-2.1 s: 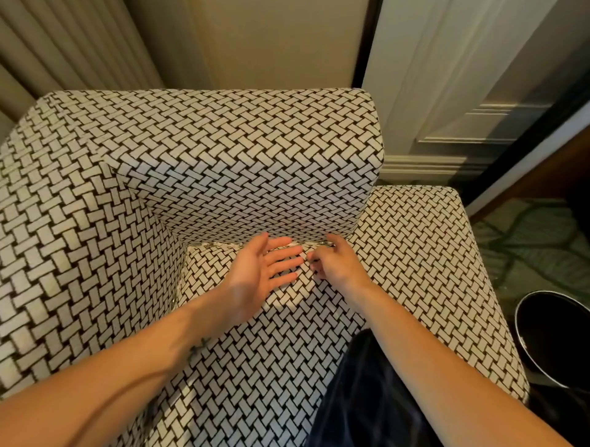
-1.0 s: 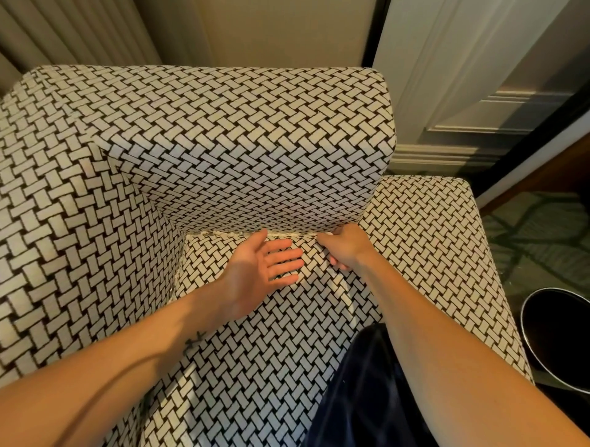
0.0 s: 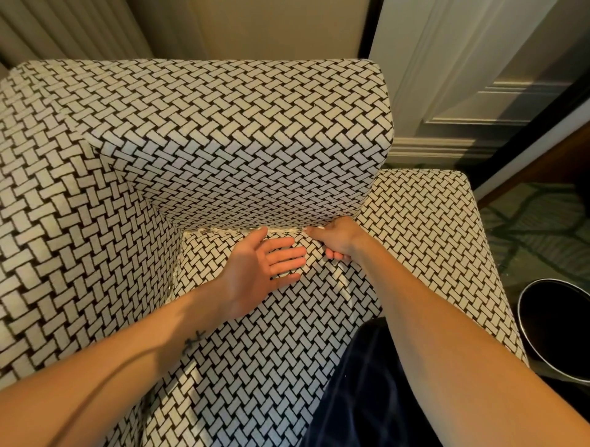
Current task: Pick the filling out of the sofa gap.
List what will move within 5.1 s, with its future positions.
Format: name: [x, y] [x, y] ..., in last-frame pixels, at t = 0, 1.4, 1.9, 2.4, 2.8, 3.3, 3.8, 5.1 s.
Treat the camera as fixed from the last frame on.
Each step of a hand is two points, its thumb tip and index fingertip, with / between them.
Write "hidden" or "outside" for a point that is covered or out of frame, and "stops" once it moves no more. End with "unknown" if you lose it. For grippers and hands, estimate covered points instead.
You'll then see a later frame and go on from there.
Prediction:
crumpled white filling wad: hidden [316, 227] [303, 230] [290, 256] [270, 256] stops
left hand: [266, 229]/[294, 244] [267, 232]/[295, 247] [268, 231]/[284, 233] [282, 256]/[290, 247] [257, 245]/[266, 240] [255, 265]/[269, 238] [253, 258]/[264, 237] [254, 258]/[268, 242]
right hand: [307, 229]/[320, 252] [316, 229]/[317, 246] [311, 234]/[305, 242] [297, 259]/[291, 258] [298, 264]/[291, 264] [300, 259]/[292, 257] [270, 289]/[271, 284] [296, 239]/[298, 229]

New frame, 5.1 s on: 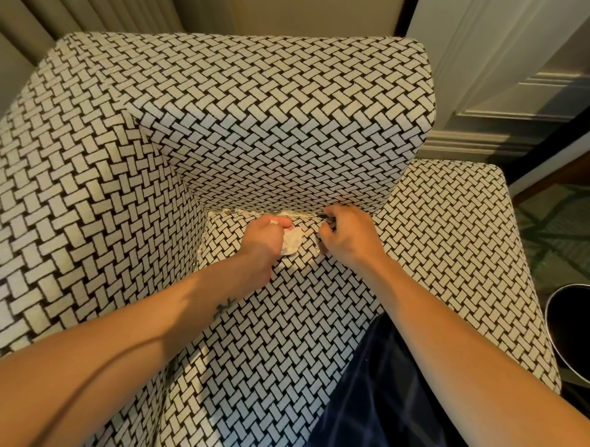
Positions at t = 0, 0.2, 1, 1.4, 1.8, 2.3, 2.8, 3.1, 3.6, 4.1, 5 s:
crumpled white filling wad: [290, 240] [290, 240] [288, 239] [289, 239] [288, 239] [287, 240] [288, 241] [291, 241] [295, 239] [292, 234] [304, 158]
left hand: [278, 240]/[293, 225] [278, 235]/[293, 224] [278, 234]/[291, 222] [272, 234]/[290, 223] [274, 236]/[290, 224] [274, 236]/[289, 225] [274, 238]/[290, 227] [285, 232]/[295, 226] [297, 220]/[308, 226] [279, 244]/[292, 217] [291, 163]/[310, 131]
right hand: [321, 224]/[323, 215] [314, 222]/[328, 237] [293, 211]/[313, 233] [307, 212]/[310, 236] [300, 211]/[313, 234] [294, 210]/[313, 228] [305, 208]/[313, 226] [300, 204]/[305, 222] [296, 233]/[291, 217] [315, 252]/[312, 233] [350, 151]/[343, 142]

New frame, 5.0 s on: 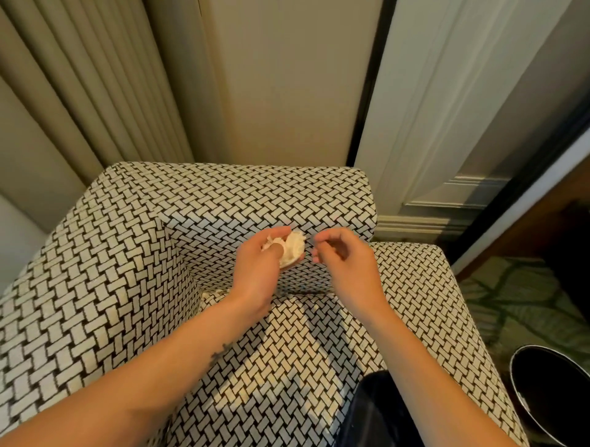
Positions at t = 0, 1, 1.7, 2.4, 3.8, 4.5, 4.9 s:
crumpled white filling wad: [289, 248] [286, 247] [267, 304] [258, 315] [266, 319] stops
left hand: [280, 251]/[293, 229] [277, 249]/[291, 229] [257, 311]/[265, 294] [247, 318]/[254, 300] [257, 319]/[265, 305] [257, 316]/[266, 308] [254, 300]/[266, 306]
right hand: [321, 243]/[316, 237] [313, 250]/[325, 199] [280, 300]/[281, 284] [270, 286]/[285, 309] [273, 288]/[272, 291] [276, 288]/[275, 290] [263, 312]/[261, 302]

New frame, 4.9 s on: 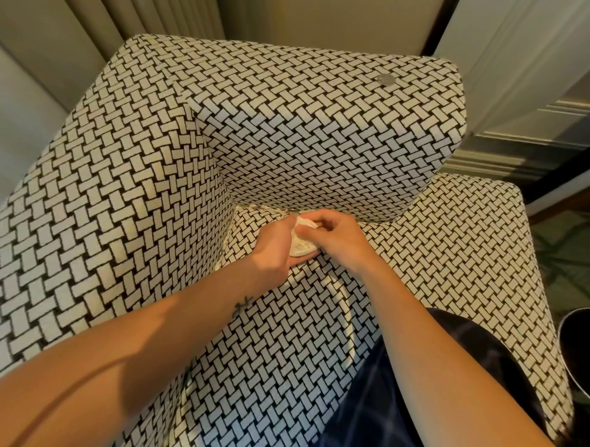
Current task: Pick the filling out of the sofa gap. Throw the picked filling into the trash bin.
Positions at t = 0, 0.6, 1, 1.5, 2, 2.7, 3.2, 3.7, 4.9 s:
crumpled white filling wad: [302, 239] [294, 239] [291, 236] [298, 235] [498, 290] outside outside outside outside
left hand: [291, 217]/[304, 226] [280, 234]/[291, 223] [276, 233]/[286, 222] [291, 229]/[300, 222] [403, 235]/[414, 223] outside outside outside outside/[579, 318]
right hand: [300, 232]/[299, 221] [322, 213]/[322, 204] [313, 217]/[310, 220] [313, 219]/[307, 212] [422, 248]/[424, 216] outside outside outside [545, 342]/[538, 331]

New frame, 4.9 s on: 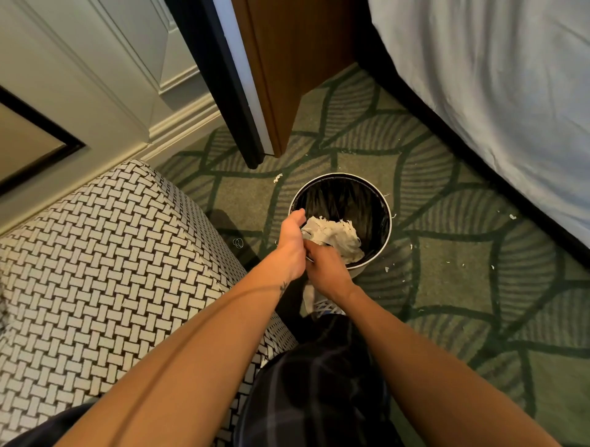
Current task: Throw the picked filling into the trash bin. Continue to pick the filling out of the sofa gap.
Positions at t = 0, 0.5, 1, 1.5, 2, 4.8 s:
left hand: [305, 214]/[309, 220] [283, 220]/[297, 225] [226, 219]/[255, 217] outside outside outside
right hand: [308, 260]/[300, 253] [297, 262]/[284, 251] [249, 233]/[239, 222] outside outside outside

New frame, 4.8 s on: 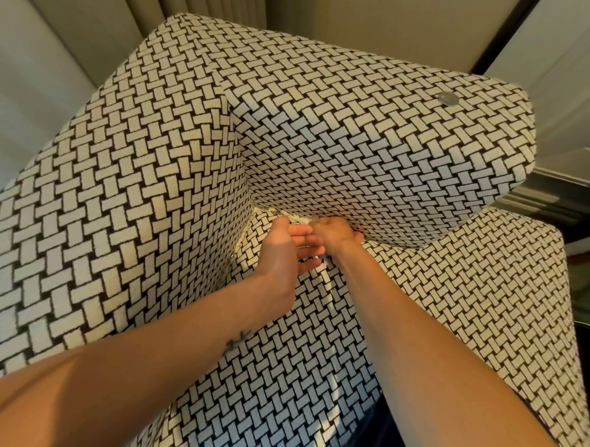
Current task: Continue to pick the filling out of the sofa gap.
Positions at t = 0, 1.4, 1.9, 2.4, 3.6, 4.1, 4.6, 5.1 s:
small white filling scraps: hidden [303, 235] hidden hidden hidden [275, 237] [284, 249] [318, 253]
left hand: [284, 218]/[315, 230] [298, 226]/[321, 236] unknown
right hand: [311, 224]/[311, 231] [309, 243]/[298, 227] [331, 226]/[315, 225] [315, 255]/[305, 248] [273, 222]/[263, 208] [264, 220]/[267, 224] [299, 247]/[292, 234] [348, 220]/[351, 211]

